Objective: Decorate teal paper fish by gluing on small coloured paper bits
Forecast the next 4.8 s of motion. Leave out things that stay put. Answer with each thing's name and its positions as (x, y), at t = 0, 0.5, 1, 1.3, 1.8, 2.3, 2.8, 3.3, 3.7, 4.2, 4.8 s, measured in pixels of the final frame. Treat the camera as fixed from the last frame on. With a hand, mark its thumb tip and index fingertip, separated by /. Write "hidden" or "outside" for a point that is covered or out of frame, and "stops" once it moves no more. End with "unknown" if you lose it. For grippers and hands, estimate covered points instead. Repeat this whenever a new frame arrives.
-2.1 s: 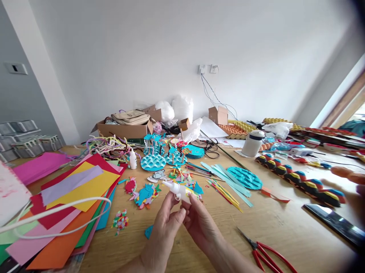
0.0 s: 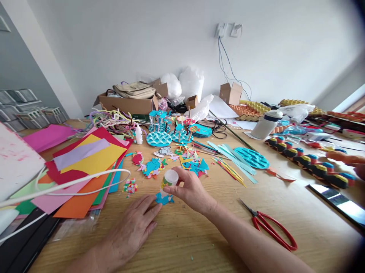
small white glue bottle with yellow-green label: (169, 181) (166, 184) (170, 180) (174, 175) (178, 167) (181, 165) (176, 179) (173, 185) (170, 188) (169, 185) (169, 182)
right hand: (162, 188)/(168, 185) (158, 192)/(166, 188) (164, 187)/(168, 178) (181, 165)/(179, 167) (189, 157)/(181, 162) (194, 154)/(187, 159) (169, 192)/(175, 178) (167, 198)/(170, 186) (165, 202)/(166, 189) (161, 197)/(167, 189) (162, 192)/(168, 184)

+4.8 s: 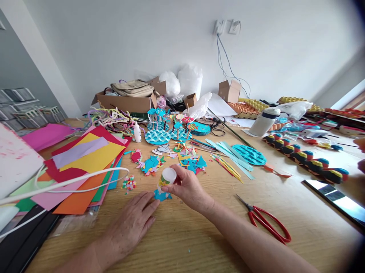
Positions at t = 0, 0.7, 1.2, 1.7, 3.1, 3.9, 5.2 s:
small white glue bottle with yellow-green label: (167, 178) (165, 182) (165, 182) (164, 181) (162, 183) (162, 185) (168, 178)
right hand: (159, 188)/(166, 180) (158, 191)/(166, 185) (158, 191)/(165, 185) (157, 190)/(163, 183) (155, 193)/(160, 183) (155, 195)/(161, 186) (161, 189)/(165, 178)

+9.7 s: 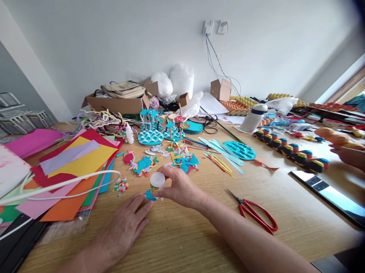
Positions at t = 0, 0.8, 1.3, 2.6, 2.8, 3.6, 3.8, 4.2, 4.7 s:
right hand: (152, 195)/(157, 184) (154, 188)/(158, 177) (155, 188)/(159, 177) (147, 190)/(152, 178) (146, 190)/(151, 179) (145, 195)/(149, 181) (145, 195)/(149, 182) (150, 190)/(154, 179) (149, 188)/(153, 176)

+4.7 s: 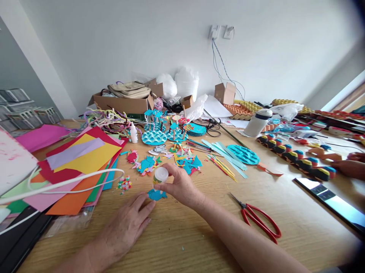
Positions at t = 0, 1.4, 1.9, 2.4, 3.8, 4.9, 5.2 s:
small white glue bottle with yellow-green label: (160, 177) (160, 176) (163, 176) (161, 178) (203, 171) (214, 174) (213, 174)
right hand: (153, 188)/(157, 176) (155, 186)/(158, 175) (157, 186)/(160, 176) (155, 192)/(159, 180) (208, 165)/(207, 162) (220, 179)/(215, 168) (221, 177)/(217, 165)

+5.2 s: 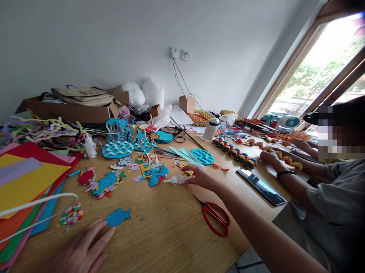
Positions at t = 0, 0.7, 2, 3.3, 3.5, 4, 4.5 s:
right hand: (186, 181)/(181, 170) (103, 203)/(99, 210) (80, 205)/(78, 206) (78, 201)/(79, 201) (75, 209)/(78, 205) (76, 203)/(79, 201) (80, 198)/(79, 199)

